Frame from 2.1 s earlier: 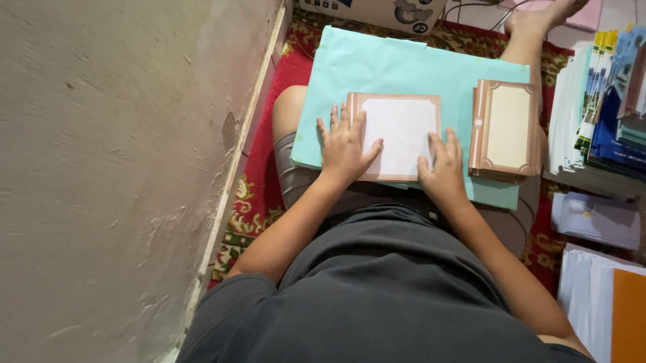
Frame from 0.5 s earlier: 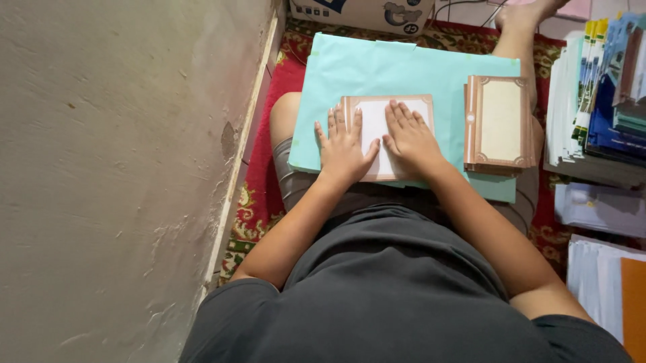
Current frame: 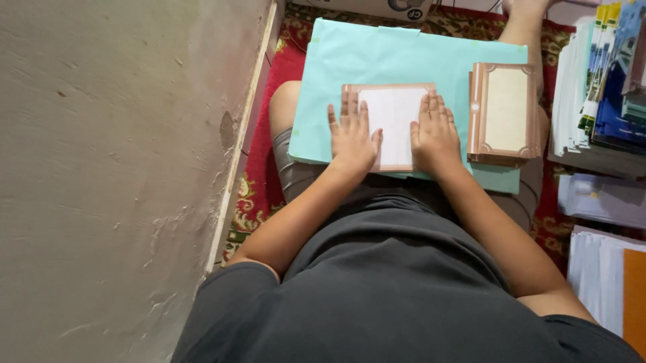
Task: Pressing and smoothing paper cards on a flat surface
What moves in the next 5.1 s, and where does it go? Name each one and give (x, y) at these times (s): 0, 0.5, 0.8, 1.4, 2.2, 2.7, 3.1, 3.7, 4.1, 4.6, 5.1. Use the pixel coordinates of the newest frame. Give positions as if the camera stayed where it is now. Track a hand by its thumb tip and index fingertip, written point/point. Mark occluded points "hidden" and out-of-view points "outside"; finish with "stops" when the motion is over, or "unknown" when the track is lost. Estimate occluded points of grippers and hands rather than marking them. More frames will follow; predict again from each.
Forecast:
left hand: (383, 128)/(365, 101) (402, 112)/(401, 87) (389, 136)/(387, 109) (385, 131)/(383, 104) (384, 132)/(378, 103) (399, 123)/(396, 97) (385, 128)/(381, 100) (385, 128)/(382, 99) (383, 129)/(381, 100) (395, 129)/(398, 102) (395, 175)/(401, 142)
right hand: (412, 125)/(424, 98) (413, 125)/(426, 98) (413, 125)/(425, 97) (390, 127)/(395, 98) (415, 123)/(420, 97) (415, 123)/(419, 96) (393, 144)/(399, 117) (391, 139)/(394, 111) (392, 122)/(396, 94) (409, 130)/(416, 101) (408, 130)/(416, 100)

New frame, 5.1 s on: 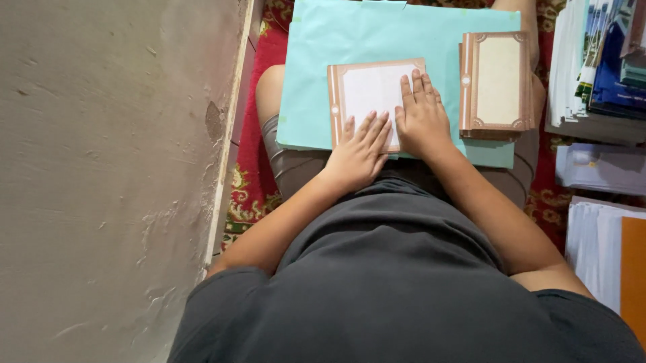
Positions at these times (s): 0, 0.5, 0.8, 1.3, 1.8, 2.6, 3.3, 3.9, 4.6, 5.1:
brown-bordered folded card: (497, 81) (497, 81) (497, 81) (497, 81) (497, 81) (497, 85) (405, 84) (386, 104) stops
left hand: (385, 158)/(390, 124) (389, 91)/(383, 62) (388, 143)/(387, 109) (390, 105)/(386, 76) (362, 116)/(367, 89) (355, 113)/(356, 85) (341, 109)/(336, 81) (356, 112)/(346, 86) (362, 113)/(348, 87) (363, 112)/(349, 88)
right hand: (397, 110)/(404, 78) (398, 108)/(405, 77) (397, 109)/(404, 77) (397, 111)/(404, 79) (431, 104)/(446, 78) (475, 98)/(504, 93) (460, 107)/(463, 74) (432, 117)/(441, 85) (433, 119)/(438, 87) (428, 114)/(433, 83)

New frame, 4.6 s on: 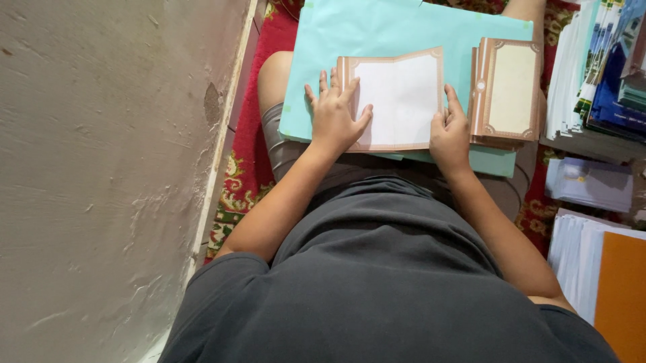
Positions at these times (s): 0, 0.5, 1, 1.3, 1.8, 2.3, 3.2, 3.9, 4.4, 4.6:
left hand: (370, 108)/(358, 80) (372, 108)/(360, 81) (374, 106)/(360, 79) (375, 107)/(360, 79) (373, 108)/(358, 79) (372, 107)/(355, 80) (372, 109)/(353, 81) (393, 128)/(401, 100) (393, 148)/(410, 115) (396, 105)/(405, 73)
right hand: (441, 121)/(450, 89) (438, 116)/(446, 84) (394, 124)/(391, 100) (389, 122)/(384, 91) (377, 106)/(387, 74) (379, 98)/(389, 68) (382, 106)/(385, 74) (416, 102)/(421, 74) stops

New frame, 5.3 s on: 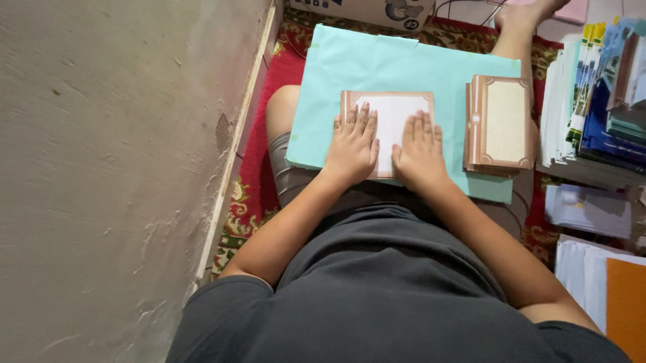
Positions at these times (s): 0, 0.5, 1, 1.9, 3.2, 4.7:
left hand: (378, 143)/(376, 113) (378, 142)/(375, 112) (375, 140)/(370, 110) (391, 131)/(383, 104) (383, 132)/(376, 107) (383, 133)/(377, 105)
right hand: (395, 148)/(411, 119) (389, 157)/(387, 123) (385, 155)/(386, 123) (405, 130)/(415, 104) (407, 132)/(417, 104) (389, 145)/(387, 117)

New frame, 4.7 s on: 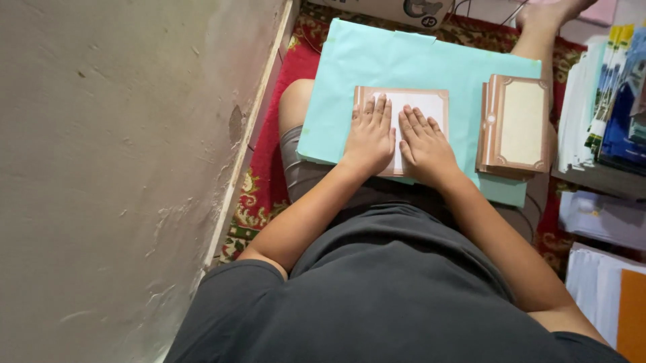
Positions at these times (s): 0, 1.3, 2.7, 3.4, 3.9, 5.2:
brown-bordered folded card: (518, 123) (518, 123) (518, 123) (518, 123) (518, 123) (449, 98)
left hand: (394, 130)/(390, 102) (407, 111)/(404, 88) (412, 106)/(407, 83) (419, 117)/(416, 89) (395, 151)/(407, 126) (357, 117)/(357, 99)
right hand: (400, 143)/(399, 115) (418, 133)/(429, 105) (417, 133)/(430, 104) (420, 130)/(431, 104) (425, 136)/(433, 114) (497, 119)/(503, 98)

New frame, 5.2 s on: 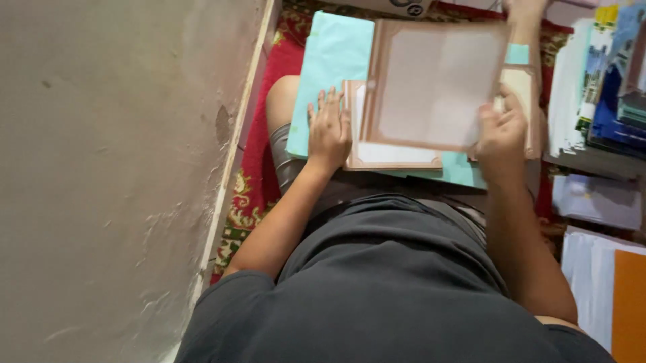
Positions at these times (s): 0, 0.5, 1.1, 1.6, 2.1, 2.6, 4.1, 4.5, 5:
brown-bordered folded card: (436, 86) (393, 121) (393, 121) (394, 121) (390, 123) stops
left hand: (344, 111)/(343, 92) (361, 122)/(349, 92) (365, 125)/(349, 92) (368, 125)/(351, 92) (368, 127)/(346, 91) (374, 128)/(346, 92) (375, 130)/(345, 92) (374, 128)/(344, 89) (395, 100)/(391, 71)
right hand: (486, 104)/(491, 83) (436, 130)/(443, 102) (437, 126)/(445, 99) (437, 126)/(444, 99) (413, 142)/(423, 113) (389, 145)/(394, 114) (380, 123)/(387, 92) (405, 116)/(413, 87) (404, 115)/(412, 85)

